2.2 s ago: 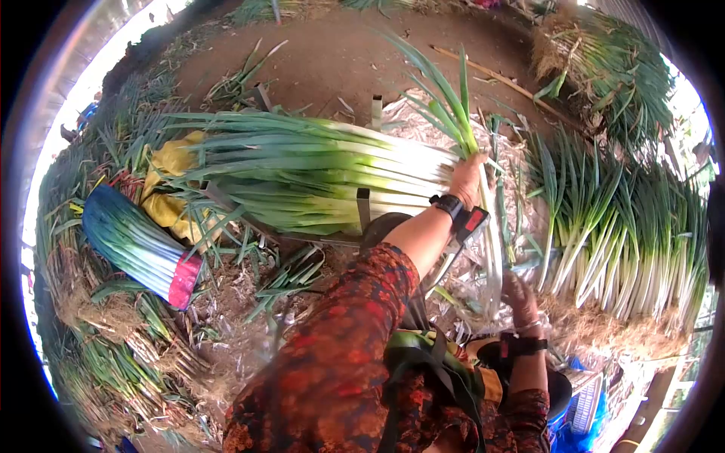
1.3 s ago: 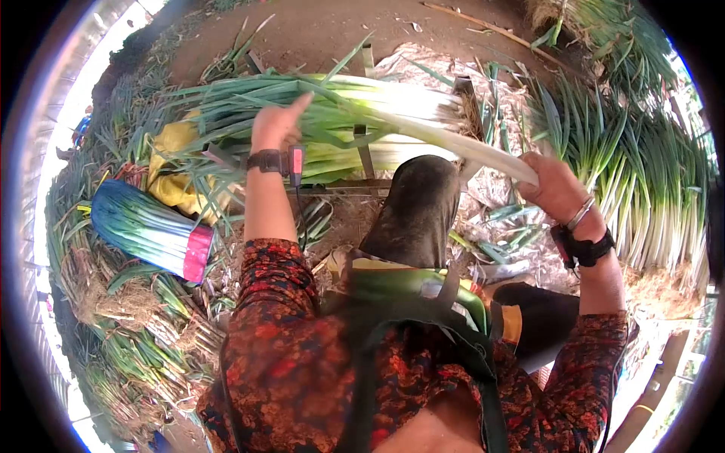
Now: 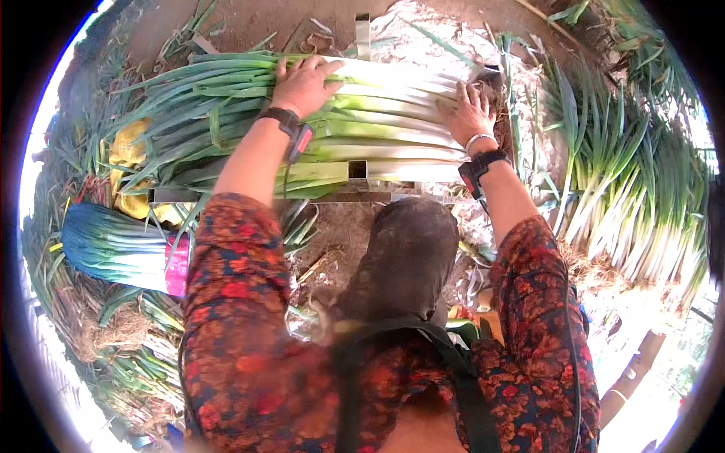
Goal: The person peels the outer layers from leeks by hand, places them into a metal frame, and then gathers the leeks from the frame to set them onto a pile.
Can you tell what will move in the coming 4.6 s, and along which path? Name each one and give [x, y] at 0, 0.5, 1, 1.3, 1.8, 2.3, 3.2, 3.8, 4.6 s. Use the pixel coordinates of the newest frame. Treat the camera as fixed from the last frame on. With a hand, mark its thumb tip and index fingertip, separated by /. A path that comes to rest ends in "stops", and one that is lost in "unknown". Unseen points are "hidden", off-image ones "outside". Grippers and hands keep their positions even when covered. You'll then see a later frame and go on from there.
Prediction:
small bunch of leeks: [340, 75] [305, 74] [307, 67] [320, 67] [312, 69] [332, 73] hidden hidden hidden
pair of leeks: hidden hidden hidden hidden hidden hidden [603, 186] [579, 182] [568, 182]
left hand: [341, 87]/[340, 65] [275, 111]/[287, 87] [160, 103]/[155, 99] [325, 42]/[312, 45] [218, 71]/[209, 77] [263, 76]/[253, 61] [560, 208]/[563, 199] [566, 218]/[569, 208] [570, 144]/[564, 163]

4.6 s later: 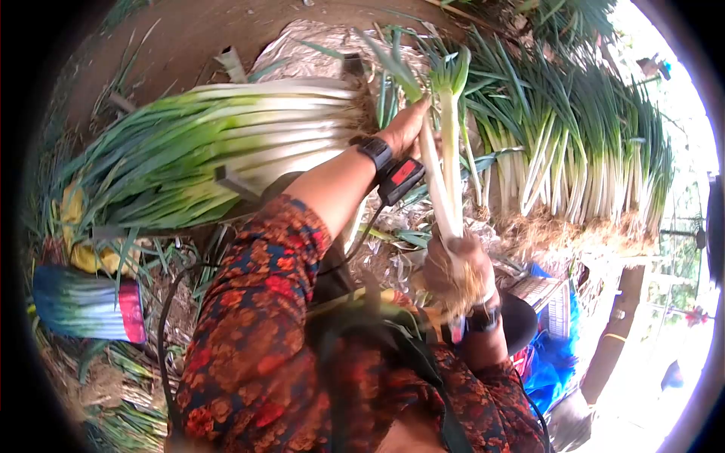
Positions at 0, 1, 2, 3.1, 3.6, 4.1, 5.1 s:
pair of leeks: [437, 130] [225, 176] [212, 158] hidden hidden hidden hidden
bunch of thick leeks with roots: hidden hidden hidden [404, 138] [452, 135] [444, 128] [433, 195]
left hand: [428, 95]/[437, 118] [209, 165]/[201, 157] [201, 149]/[195, 143] [444, 141]/[447, 141] [450, 149]/[449, 150] [450, 149]/[451, 146] [454, 223]/[447, 228]
right hand: [454, 238]/[439, 239] [336, 145]/[329, 128] [338, 151]/[331, 128] [417, 186]/[417, 188] [477, 183]/[485, 180] [455, 183]/[457, 187] [416, 275]/[410, 277]

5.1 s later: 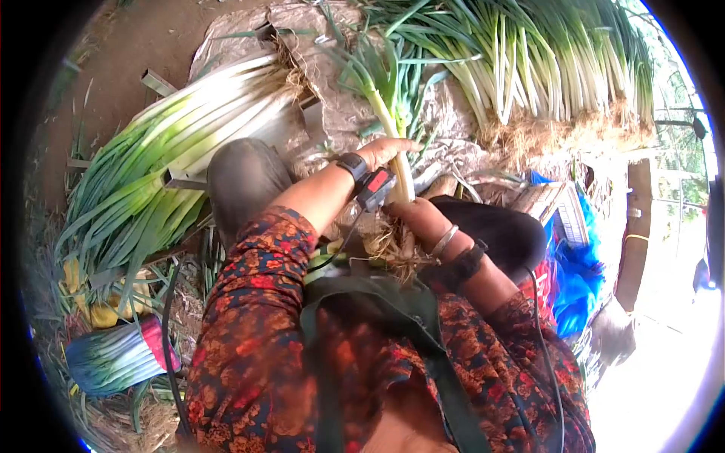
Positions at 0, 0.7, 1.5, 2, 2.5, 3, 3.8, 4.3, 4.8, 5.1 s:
bunch of thick leeks with roots: [389, 122] [362, 129] [377, 134] [385, 120] [380, 113] [392, 127] [278, 78] [94, 127] [153, 127] [164, 139]
left hand: [416, 142]/[412, 150] [368, 124]/[375, 112] [389, 120]/[401, 127] [398, 98]/[401, 100] [395, 95]/[395, 94] [409, 102]/[413, 100] [326, 20]/[332, 17] [92, 72]/[99, 70] [157, 84]/[172, 75] [136, 102]/[152, 88]
right hand: [386, 207]/[384, 211] [400, 192]/[390, 201] [391, 228]/[392, 218] [450, 209]/[460, 196] [489, 225]/[480, 223] [422, 231]/[431, 213] [401, 239]/[402, 203] [306, 199]/[286, 137] [317, 208]/[309, 157] [348, 217]/[337, 162]

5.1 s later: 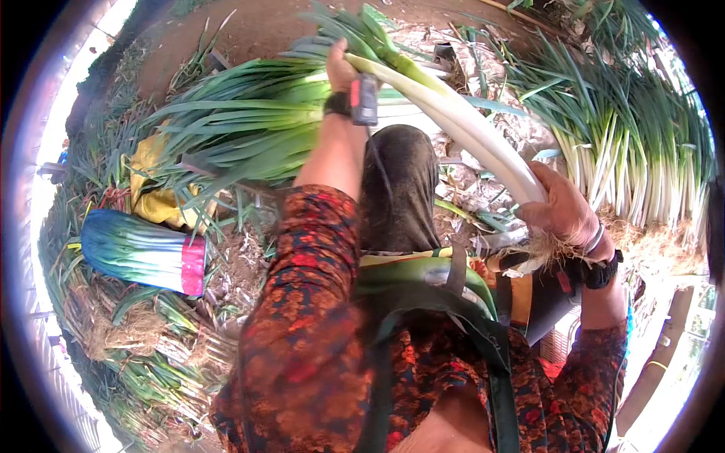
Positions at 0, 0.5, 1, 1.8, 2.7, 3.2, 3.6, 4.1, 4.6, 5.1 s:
bunch of thick leeks with roots: [399, 75] [280, 30] [313, 70] [326, 72] [327, 67] [324, 74] [311, 76] stops
left hand: [348, 36]/[366, 35] [184, 34]/[210, 22] [323, 73]/[322, 58] [329, 73]/[324, 69] [332, 67]/[328, 65] [346, 96]/[347, 71] [346, 103]/[347, 83] [303, 74]/[295, 77] [259, 78]/[255, 81] [193, 105]/[186, 107]
right hand: [521, 206]/[518, 169] [420, 73]/[412, 44] [436, 84]/[422, 66] [536, 77]/[539, 74] [386, 90]/[385, 83] [414, 74]/[422, 68] [403, 93]/[416, 77] stops

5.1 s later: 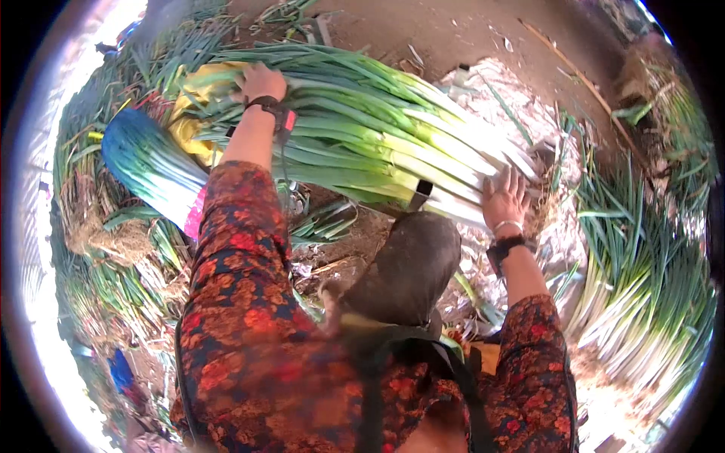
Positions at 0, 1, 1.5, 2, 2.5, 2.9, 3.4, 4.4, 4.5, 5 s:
bunch of three leeks: hidden hidden [641, 325] [646, 306] [606, 287] [622, 320] [616, 376] [565, 441] [576, 398] [562, 336]
left hand: [270, 69]/[262, 65] [433, 92]/[437, 81] [569, 311]/[576, 305] [569, 302]/[571, 297] [569, 293]/[570, 286] [578, 281]/[568, 278] [570, 275]/[566, 274] [579, 309]/[580, 309] [587, 305]/[590, 305] [557, 254]/[560, 253]
right hand: [488, 182]/[511, 167] [491, 208]/[502, 190] [545, 313]/[541, 316] [588, 321]/[595, 332] [529, 281]/[522, 276] [550, 293]/[544, 289] [534, 343]/[526, 328] [513, 388]/[513, 374] [517, 384]/[513, 370] [517, 370]/[502, 367]

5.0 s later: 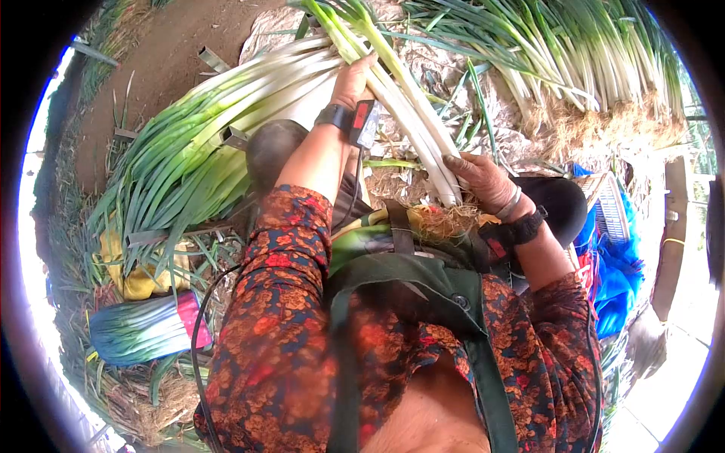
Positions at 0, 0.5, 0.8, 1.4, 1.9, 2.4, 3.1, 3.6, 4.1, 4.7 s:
bunch of three leeks: [376, 70] [364, 70] [338, 73] [250, 9] [178, 119] [197, 102] [212, 84] [215, 81] [201, 83] [206, 86]
left hand: [376, 54]/[385, 52] [398, 73]/[401, 75] [401, 60]/[407, 62] outside [158, 132]/[162, 136] [211, 104]/[210, 87] [196, 85]/[194, 79] [206, 84]/[204, 82] [197, 106]/[195, 95] [185, 91]/[180, 89]
right hand: [447, 157]/[441, 173] [435, 189]/[459, 151] [462, 205]/[473, 178] [441, 107]/[439, 83] [345, 63]/[343, 57] [318, 66]/[327, 52] [288, 38]/[294, 34] [294, 42]/[300, 39] [305, 71]/[299, 65] [276, 44]/[280, 38]

